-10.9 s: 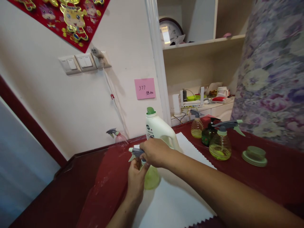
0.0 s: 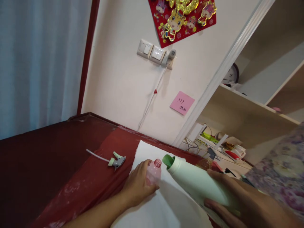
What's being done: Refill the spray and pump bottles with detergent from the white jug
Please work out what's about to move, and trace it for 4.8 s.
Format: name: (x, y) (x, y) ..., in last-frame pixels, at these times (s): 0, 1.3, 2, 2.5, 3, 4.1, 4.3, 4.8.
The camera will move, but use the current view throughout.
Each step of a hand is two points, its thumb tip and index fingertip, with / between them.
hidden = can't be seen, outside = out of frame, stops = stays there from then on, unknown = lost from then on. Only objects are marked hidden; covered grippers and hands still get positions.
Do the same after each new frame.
white detergent jug with green spout: (202, 187) (197, 180) (198, 178) (198, 178) hidden (199, 178) stops
right hand: (212, 199)/(206, 174) (208, 193)/(199, 167) stops

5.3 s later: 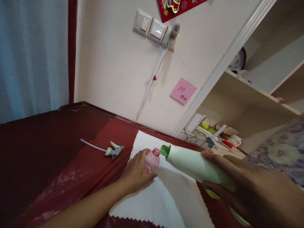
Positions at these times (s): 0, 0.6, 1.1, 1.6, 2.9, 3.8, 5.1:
right hand: (212, 181)/(202, 158) (213, 180)/(203, 158) (211, 178)/(205, 162) (212, 179)/(206, 163) (211, 177)/(204, 162) (212, 177)/(202, 155) (210, 178)/(203, 160)

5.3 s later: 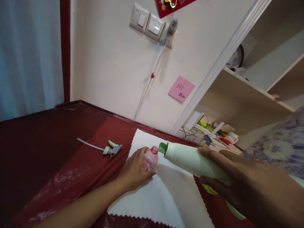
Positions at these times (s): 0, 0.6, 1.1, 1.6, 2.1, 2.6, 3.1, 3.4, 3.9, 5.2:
grey and green spray head with tube: (113, 149) (113, 149) (113, 149) (113, 149) (113, 149) (113, 149) (113, 149) (112, 148) (132, 110) (161, 136)
white detergent jug with green spout: (198, 163) (197, 163) (203, 173) (187, 147) (173, 139) (174, 142) stops
left hand: (153, 171)/(150, 151) (153, 171)/(150, 150) (151, 169)/(148, 148) (153, 165)/(146, 147) (153, 164)/(144, 145) (154, 164)/(146, 144) (140, 170)/(144, 144) (103, 153)/(112, 145) (134, 119)/(130, 112) (165, 144)/(158, 139)
right hand: (207, 176)/(199, 153) (205, 177)/(198, 152) (205, 176)/(207, 157) (200, 145)/(205, 137) (183, 139)/(187, 134) (155, 161)/(163, 142) (148, 165)/(153, 145) (144, 168)/(154, 146) stops

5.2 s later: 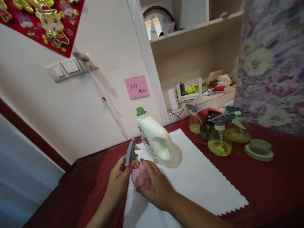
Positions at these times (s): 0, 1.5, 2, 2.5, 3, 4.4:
pink translucent bottle: (141, 177) (138, 183) (137, 187) (138, 187) (139, 188) (133, 193)
grey and green spray head with tube: (132, 153) (127, 157) (120, 165) (120, 170) stops
left hand: (136, 159)/(135, 154) (136, 164)/(137, 157) (138, 172)/(136, 160) (140, 173)/(137, 161) (142, 169)/(135, 165) (134, 171)/(139, 165)
right hand: (139, 191)/(141, 160) (140, 159)/(127, 150) (132, 156)/(130, 159) (133, 158)/(132, 163) (136, 159)/(135, 164) (136, 158)/(134, 163)

